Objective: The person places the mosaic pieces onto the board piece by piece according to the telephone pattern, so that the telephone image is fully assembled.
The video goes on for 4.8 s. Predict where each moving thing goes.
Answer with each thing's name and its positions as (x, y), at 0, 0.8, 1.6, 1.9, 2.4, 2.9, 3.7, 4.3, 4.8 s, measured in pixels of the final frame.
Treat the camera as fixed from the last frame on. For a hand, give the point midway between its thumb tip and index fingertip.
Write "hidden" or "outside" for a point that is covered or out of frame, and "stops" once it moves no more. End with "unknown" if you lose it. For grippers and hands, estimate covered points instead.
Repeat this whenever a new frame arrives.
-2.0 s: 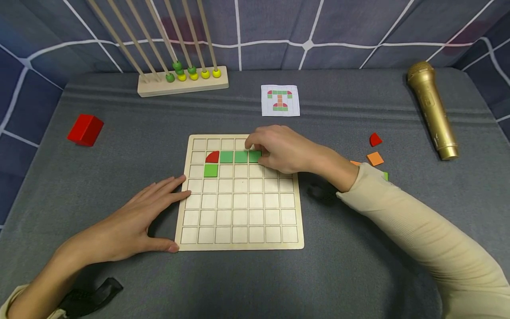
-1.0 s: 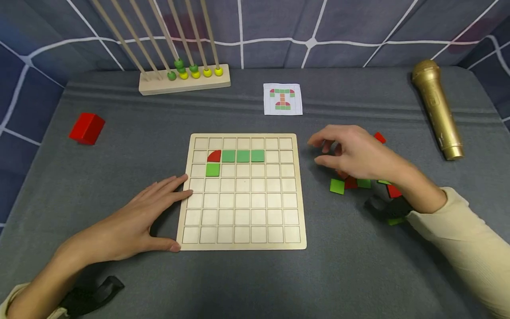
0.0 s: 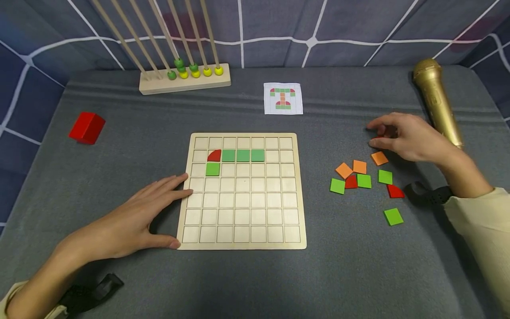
red quarter-circle tile: (381, 133) (370, 140) (341, 139) (317, 143) (277, 146) (273, 151) (271, 155) stops
right hand: (371, 134) (368, 137) (337, 142) (313, 145) (272, 148) (263, 148) (267, 153) (276, 156) (318, 172)

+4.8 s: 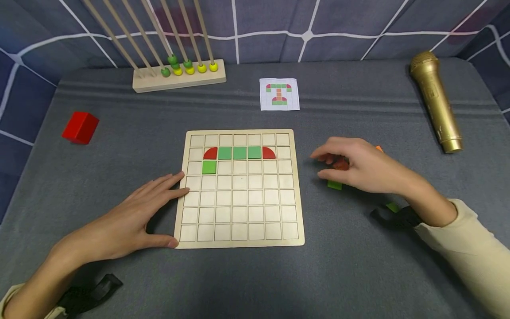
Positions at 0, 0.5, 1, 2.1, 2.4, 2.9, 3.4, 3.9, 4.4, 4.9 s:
light green square tile: (335, 184) (335, 184) (334, 185) (315, 170) (294, 168) (270, 163) stops
right hand: (315, 169) (333, 185) (331, 184) (316, 176) (292, 172) (265, 167) (265, 169) (267, 167) (270, 168) (317, 161)

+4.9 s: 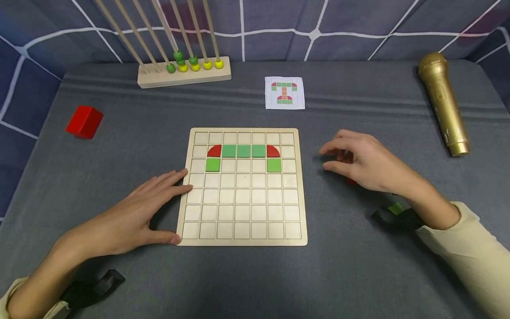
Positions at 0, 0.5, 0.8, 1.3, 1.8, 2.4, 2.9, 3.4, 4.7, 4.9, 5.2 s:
orange square tile: (364, 162) (364, 162) (361, 162) (361, 158) (358, 160) (344, 154) (294, 158) (251, 160) (243, 166) stops
right hand: (322, 162) (359, 163) (357, 163) (351, 159) (352, 160) (339, 153) (287, 157) (242, 157) (238, 165) (243, 162) (273, 156)

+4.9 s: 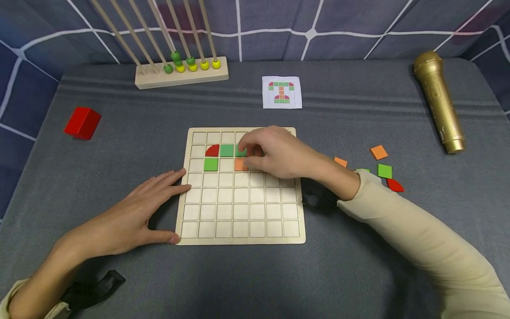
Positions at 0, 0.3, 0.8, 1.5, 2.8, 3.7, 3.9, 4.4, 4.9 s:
orange square tile: (340, 162) (340, 162) (340, 162) (339, 162) (257, 171) (241, 178) stops
right hand: (241, 161) (270, 155) (328, 154) (334, 159) (252, 168) (234, 180) (237, 180) (235, 178) (238, 180)

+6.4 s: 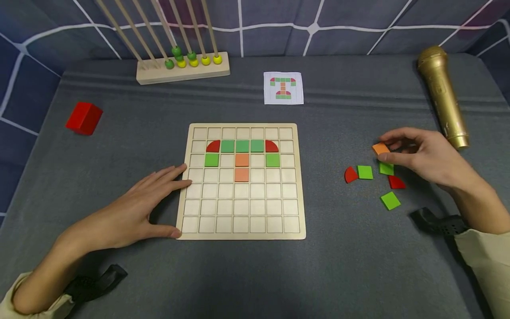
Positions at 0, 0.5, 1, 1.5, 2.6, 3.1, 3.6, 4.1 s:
orange square tile: (381, 149) (373, 155) (368, 150) (333, 156) (242, 185) (240, 188) stops
right hand: (380, 148) (373, 153) (368, 150) (334, 157) (238, 187) stops

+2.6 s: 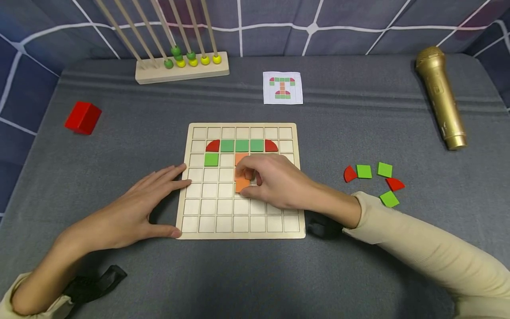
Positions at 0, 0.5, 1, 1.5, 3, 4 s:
right hand: (238, 186) (236, 190) (239, 191) (240, 188) (346, 178) (339, 173)

